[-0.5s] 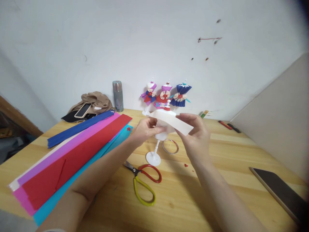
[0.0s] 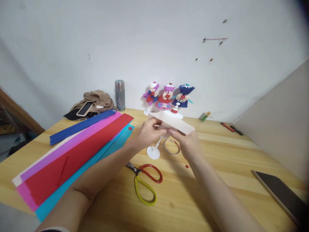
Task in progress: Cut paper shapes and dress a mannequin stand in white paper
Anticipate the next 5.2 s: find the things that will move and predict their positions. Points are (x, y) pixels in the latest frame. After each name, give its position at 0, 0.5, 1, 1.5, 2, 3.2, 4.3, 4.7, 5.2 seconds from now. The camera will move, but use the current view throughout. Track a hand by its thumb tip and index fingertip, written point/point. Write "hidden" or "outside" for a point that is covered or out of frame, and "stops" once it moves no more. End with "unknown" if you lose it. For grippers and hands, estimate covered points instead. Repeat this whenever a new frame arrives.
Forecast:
white mannequin stand: (165, 133) (166, 133) (166, 137) (167, 143) (168, 140) (165, 140) (166, 141) (165, 141) (165, 138)
white crepe paper strip: (172, 122) (176, 121) (168, 125) (166, 125) (164, 120) (163, 120) (161, 120) (161, 119) (167, 117)
left hand: (169, 131)/(168, 123) (162, 127)/(158, 126) (154, 113)/(156, 116) (154, 112)/(152, 117) (148, 107)/(154, 101) (164, 128)/(158, 138) (159, 125)/(159, 126) (161, 126)/(156, 133) (170, 129)/(164, 131)
right hand: (165, 129)/(168, 123) (171, 128)/(171, 123) (169, 131)/(168, 126) (171, 132)/(166, 121) (167, 125)/(166, 123) (168, 126)/(168, 118) (167, 126)/(166, 120) (166, 126)/(166, 121) (169, 127)/(172, 123)

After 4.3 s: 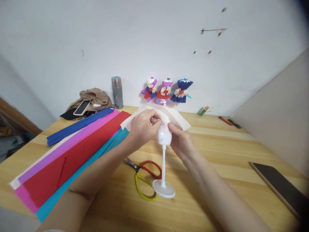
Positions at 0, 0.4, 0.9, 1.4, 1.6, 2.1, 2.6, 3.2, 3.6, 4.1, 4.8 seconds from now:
white mannequin stand: (165, 137) (164, 137) (164, 134) (163, 134) (160, 131) (160, 132) (161, 133) (160, 135) (160, 134) (163, 137) (166, 143)
white crepe paper strip: (159, 116) (159, 115) (165, 113) (164, 113) (165, 114) (166, 115) (164, 116) (164, 116) (170, 119) (172, 119) (173, 119)
left hand: (157, 122)/(158, 122) (160, 122)/(155, 129) (169, 125)/(163, 127) (168, 128)/(163, 125) (166, 124)/(161, 122) (166, 125)/(160, 124) (167, 127)/(161, 125) (169, 128)/(159, 127) (167, 128)/(162, 127) (171, 132)/(166, 125) (173, 134)/(169, 130)
right hand: (166, 122)/(165, 116) (165, 122)/(165, 117) (168, 123)/(171, 119) (168, 123)/(168, 117) (171, 124)/(174, 119) (170, 124)/(175, 125) (167, 124)/(170, 125) (165, 126)/(172, 125) (184, 120)/(187, 121) (180, 119)/(185, 121) (172, 123)/(180, 128)

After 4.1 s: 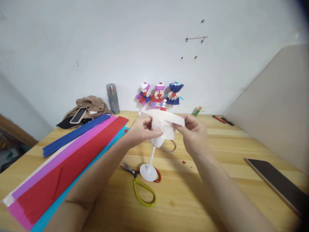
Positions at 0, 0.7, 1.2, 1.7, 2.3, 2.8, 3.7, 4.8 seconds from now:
white mannequin stand: (157, 140) (159, 146) (162, 141) (159, 137) (160, 141) (155, 133) (160, 137) (160, 143)
white crepe paper strip: (164, 122) (164, 122) (164, 123) (157, 118) (161, 120) (154, 118) (154, 123) (156, 123)
left hand: (164, 135)/(159, 128) (164, 137)/(162, 133) (169, 139)/(165, 128) (167, 132)/(160, 126) (162, 132)/(163, 126) (159, 129)/(155, 126) (146, 117)/(149, 118) (139, 119)/(145, 118)
right hand: (170, 122)/(176, 123) (164, 127)/(172, 131) (166, 130)/(171, 132) (165, 128)/(165, 131) (162, 130)/(163, 132) (156, 129)/(156, 126) (161, 129)/(160, 127) (165, 134)/(159, 132)

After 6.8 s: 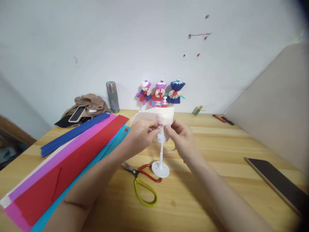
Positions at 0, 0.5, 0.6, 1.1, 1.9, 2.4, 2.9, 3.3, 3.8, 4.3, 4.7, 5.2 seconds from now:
white mannequin stand: (163, 137) (162, 133) (163, 133) (160, 134) (156, 126) (158, 128) (157, 131) (153, 137) (147, 139) stops
white crepe paper strip: (157, 117) (159, 118) (160, 118) (159, 116) (161, 115) (168, 120) (169, 122) (165, 124) (171, 139) (173, 139) (173, 140) (175, 135)
left hand: (158, 129)/(158, 133) (161, 129)/(165, 132) (161, 129)/(164, 132) (161, 126)/(162, 130) (162, 123)/(163, 119) (166, 127)/(163, 127) (165, 129)/(163, 128) (159, 128)/(161, 135) (153, 132)/(156, 142) (153, 129)/(157, 137) (153, 131)/(159, 139) (154, 129)/(155, 140)
right hand: (162, 125)/(162, 125) (159, 127)/(163, 126) (160, 126)/(163, 126) (160, 127)/(161, 125) (163, 131)/(163, 127) (180, 126)/(179, 128) (178, 128)/(181, 129) (180, 120)/(177, 111) (176, 125)/(169, 118) (176, 125)/(175, 119) (171, 129)/(169, 119) (174, 133)/(179, 135)

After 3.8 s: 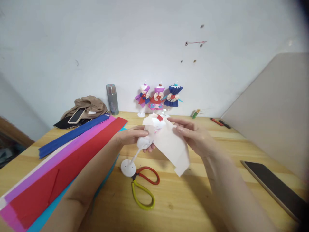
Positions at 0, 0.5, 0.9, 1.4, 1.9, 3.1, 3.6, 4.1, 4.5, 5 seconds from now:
white mannequin stand: (145, 140) (145, 139) (146, 140) (145, 140) (147, 138) (150, 137) (150, 139) (151, 136) (154, 135) (152, 133)
white crepe paper strip: (168, 141) (169, 141) (170, 142) (172, 138) (169, 140) (168, 142) (166, 141) (168, 144) (174, 145) (169, 126)
left hand: (151, 134)/(154, 143) (151, 131)/(155, 139) (151, 133)/(157, 141) (151, 131)/(152, 142) (153, 131)/(156, 137) (159, 135)/(155, 140) (160, 138)/(162, 138) (157, 133)/(156, 137) (160, 140)/(161, 133) (163, 136)/(159, 124)
right hand: (173, 127)/(166, 121) (173, 127)/(172, 121) (168, 131)/(167, 122) (171, 136)/(176, 137) (166, 137)/(165, 132) (161, 142)/(161, 136) (161, 142)/(163, 140) (163, 140)/(160, 137) (168, 142)/(167, 140) (178, 122)/(180, 111)

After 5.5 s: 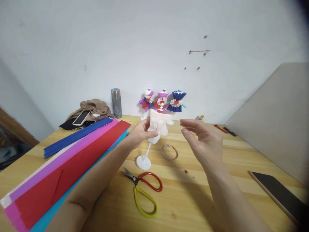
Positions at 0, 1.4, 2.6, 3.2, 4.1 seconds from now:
white mannequin stand: (154, 137) (146, 132) (114, 147) (120, 156) (123, 165)
white crepe paper strip: (160, 122) (157, 131) (135, 145) (142, 157) (146, 166)
red and yellow scissors: (142, 188) hidden (158, 192) (172, 193) (171, 203)
left hand: (161, 134)/(158, 123) (148, 138)/(146, 133) (123, 153)/(125, 157) (128, 165)/(131, 170) (130, 175)/(133, 178)

